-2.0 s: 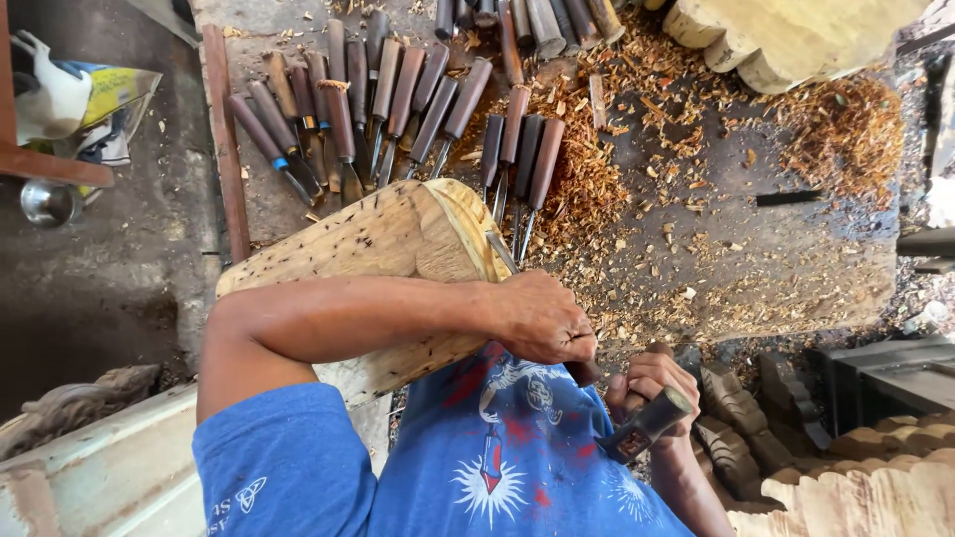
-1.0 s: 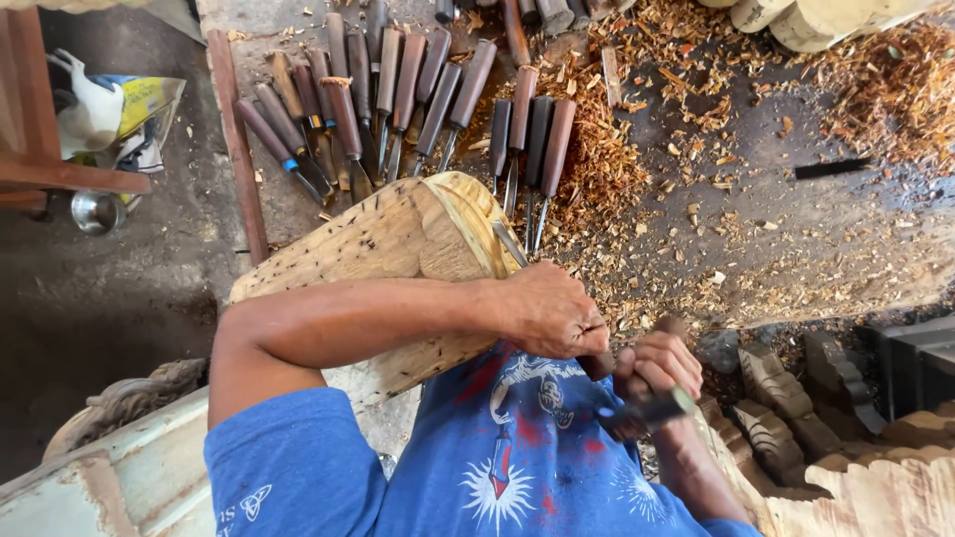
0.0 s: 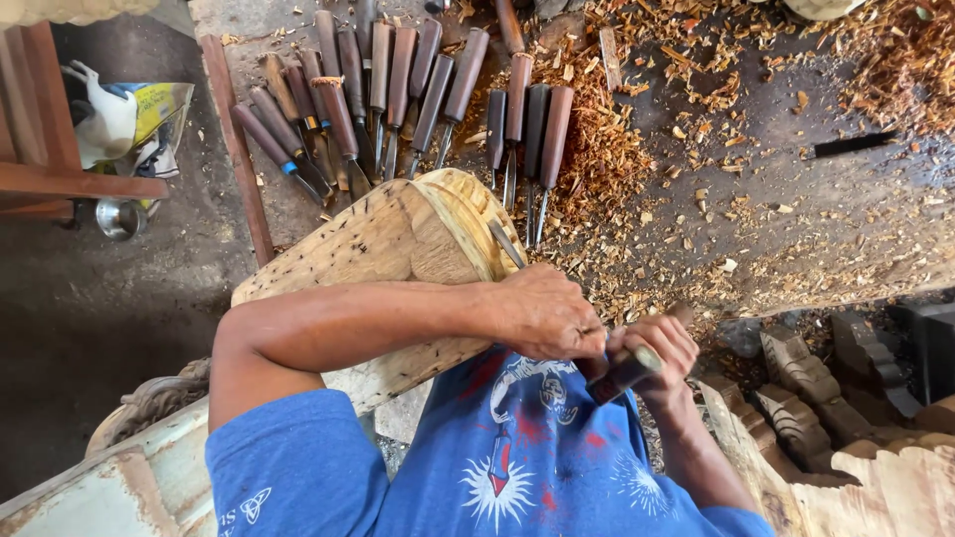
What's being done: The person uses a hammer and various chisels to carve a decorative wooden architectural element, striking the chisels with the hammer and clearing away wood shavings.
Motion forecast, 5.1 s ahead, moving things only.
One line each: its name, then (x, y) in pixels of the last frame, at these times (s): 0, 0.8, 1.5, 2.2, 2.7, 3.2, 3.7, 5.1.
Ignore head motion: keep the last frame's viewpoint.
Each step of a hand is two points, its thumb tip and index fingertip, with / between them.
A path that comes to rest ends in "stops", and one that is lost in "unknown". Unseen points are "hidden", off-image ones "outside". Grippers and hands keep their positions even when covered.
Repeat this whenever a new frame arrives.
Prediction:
claw hammer with dark wooden handle: (645, 355) (665, 364) (689, 290) (703, 257) (703, 257) (703, 257) (703, 257) (682, 265)
chisel with dark brown wooden handle: (546, 301) (546, 302) (478, 90) (473, 70) (518, 98) (551, 131) (554, 148) (442, 245)
left hand: (608, 343)/(568, 344) (599, 339)/(553, 341) (486, 116)/(485, 77) (509, 70)/(497, 20) (562, 72)/(544, 50) (601, 71)/(582, 93) (611, 97)/(581, 108) (457, 237)/(430, 227)
right hand: (628, 331)/(633, 347) (636, 328)/(644, 349) (646, 274)/(662, 263) (526, 254)/(508, 207) (632, 159)/(609, 152) (696, 36)/(630, 46) outside/(620, 52) (641, 258)/(661, 233)

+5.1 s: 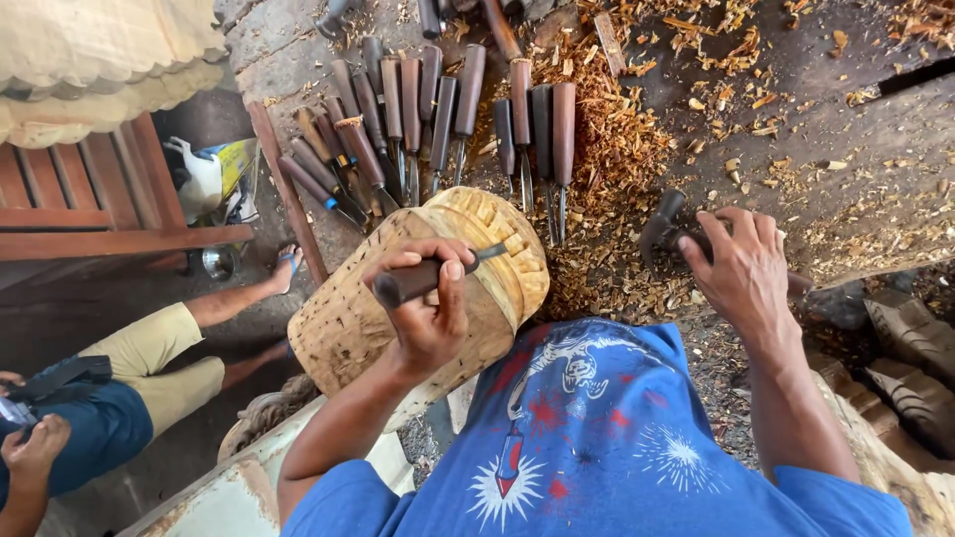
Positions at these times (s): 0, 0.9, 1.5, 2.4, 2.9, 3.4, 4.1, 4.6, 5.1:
claw hammer with dark wooden handle: (716, 254) (473, 249) (467, 260) (469, 262) (466, 287) (459, 287) (472, 262) (451, 275) (466, 254)
chisel with dark brown wooden handle: (440, 273) (458, 314) (460, 304) (464, 317) (466, 339) (457, 336) (441, 311) (445, 308) (449, 304)
left hand: (456, 262)/(423, 258) (482, 270)/(463, 268) (475, 272)/(460, 268) (485, 299)/(473, 293) (492, 302)/(484, 296) (495, 306)/(489, 299) (473, 286)/(467, 278) (448, 287)/(444, 278) (463, 281)/(461, 272)
right hand: (681, 248)/(701, 218) (439, 268)/(434, 253) (448, 273)/(424, 253) (454, 296)/(432, 273) (452, 317)/(427, 309) (448, 316)/(420, 303) (450, 281)/(428, 271) (431, 314)/(414, 297) (442, 274)/(426, 260)

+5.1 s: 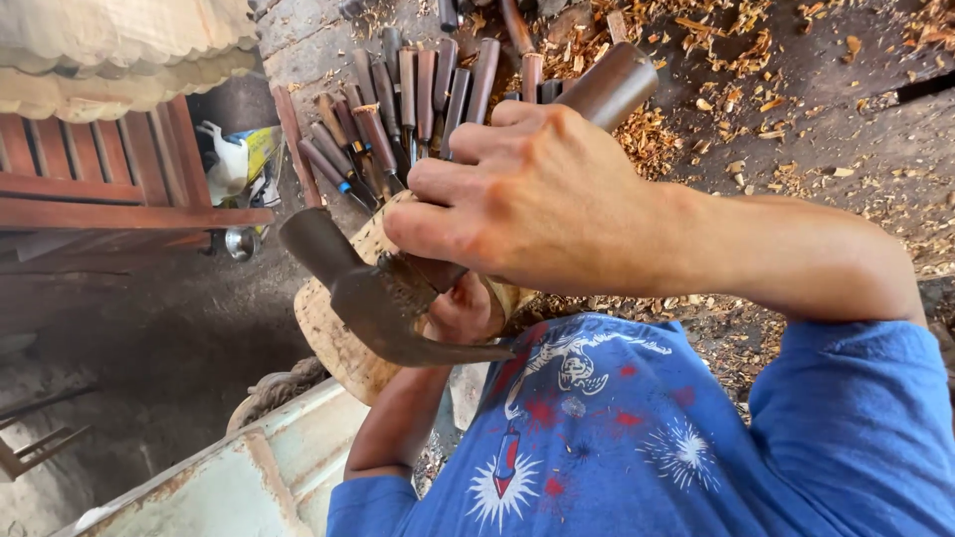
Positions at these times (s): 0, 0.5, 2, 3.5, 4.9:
claw hammer with dark wooden handle: (477, 216) (500, 201) (545, 179) (672, 190) (471, 46)
chisel with dark brown wooden handle: (462, 281) (466, 279) (482, 261) (465, 161) (464, 162)
left hand: (477, 260)/(475, 250) (500, 256)/(501, 244) (509, 249)/(510, 253) (472, 133)/(433, 91) (473, 135)/(458, 136)
right hand: (454, 237)/(439, 222) (482, 233)/(462, 217) (511, 197)/(499, 181) (633, 182)/(647, 182) (481, 75)/(443, 55)

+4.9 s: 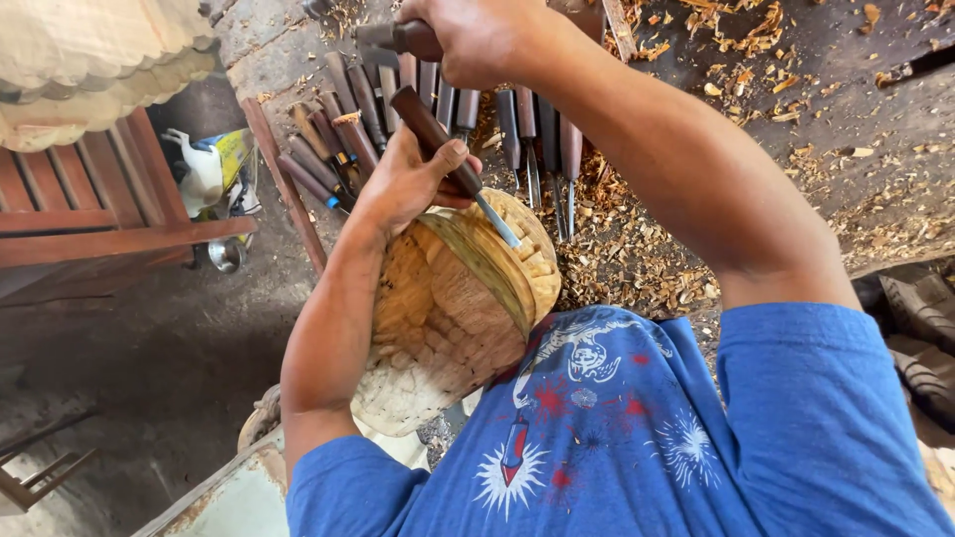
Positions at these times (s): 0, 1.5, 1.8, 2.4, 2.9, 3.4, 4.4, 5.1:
claw hammer with dark wooden handle: (455, 37) (697, 375) (716, 392) (721, 396) (731, 400) (734, 405) (727, 395) (756, 408)
chisel with dark brown wooden handle: (457, 167) (590, 341) (590, 343) (587, 341) stops
left hand: (464, 139)/(448, 137) (651, 384)/(609, 379) (649, 384)/(604, 377) (649, 377)/(600, 371) (647, 376)/(599, 368) (648, 376)/(609, 369) (652, 362)/(606, 363) (656, 366)/(610, 368)
right hand: (468, 70)/(425, 49) (665, 358)/(688, 368) (677, 364)/(712, 380) (681, 364)/(698, 378) (690, 366)/(706, 380) (697, 367)/(708, 389) (681, 349)/(687, 361) (717, 369)/(733, 388)

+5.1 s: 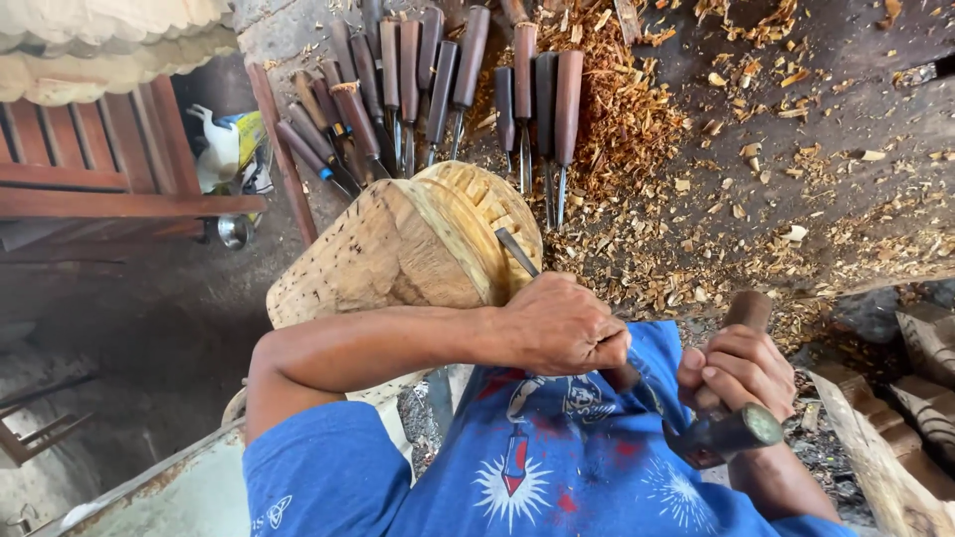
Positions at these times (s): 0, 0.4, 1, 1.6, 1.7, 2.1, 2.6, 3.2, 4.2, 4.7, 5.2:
claw hammer with dark wooden handle: (731, 391) (689, 356) (707, 368) (721, 384) (727, 391) (735, 400) (745, 419) (728, 425) (683, 323) (685, 240) (685, 224)
chisel with dark brown wooden handle: (564, 310) (561, 306) (563, 316) (568, 340) (567, 339) (564, 334) (564, 336) (567, 327) (565, 117) (465, 147) (421, 115)
left hand: (630, 343)/(587, 347) (626, 339)/(580, 339) (628, 363)/(581, 360) (630, 393)/(593, 382) (628, 389)/(593, 381) (625, 382)/(589, 376) (622, 381)/(581, 374) (624, 362)/(585, 363) (550, 122)/(574, 133) (491, 152)/(468, 118) (416, 97)/(403, 78)
right hand: (694, 350)/(709, 369) (648, 328)/(668, 344) (679, 328)/(689, 350) (691, 342)/(698, 363) (694, 347)/(702, 367) (700, 356)/(709, 376) (702, 370)/(715, 392) (669, 367)/(682, 381) (647, 297)/(666, 300) (657, 238)/(672, 232) (631, 480)/(627, 473)

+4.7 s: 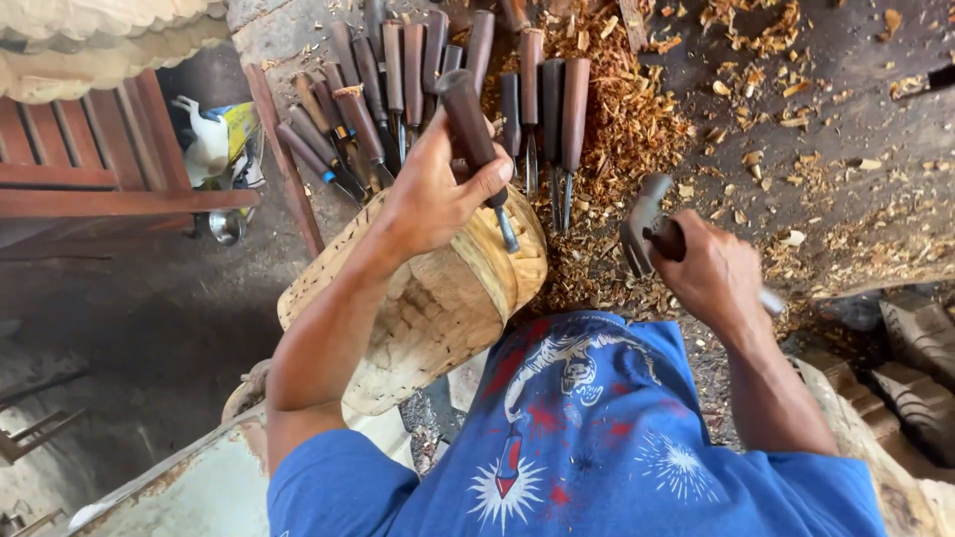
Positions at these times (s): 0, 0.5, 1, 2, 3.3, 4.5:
claw hammer with dark wooden handle: (689, 254) (710, 253) (710, 253) (678, 190) (446, 34) (465, 32)
chisel with dark brown wooden handle: (480, 160) (436, 125) (429, 132) (449, 174) (461, 157) (466, 166)
left hand: (507, 166)/(483, 130) (433, 109)/(418, 87) (434, 112)/(412, 94) (469, 157)/(439, 112) (474, 135)/(439, 103) (483, 153)/(452, 126)
right hand: (661, 249)/(675, 243) (667, 516)/(659, 506) (579, 457)/(588, 461) (625, 202)/(661, 193) (467, 43)/(470, 59) (496, 47)/(484, 53)

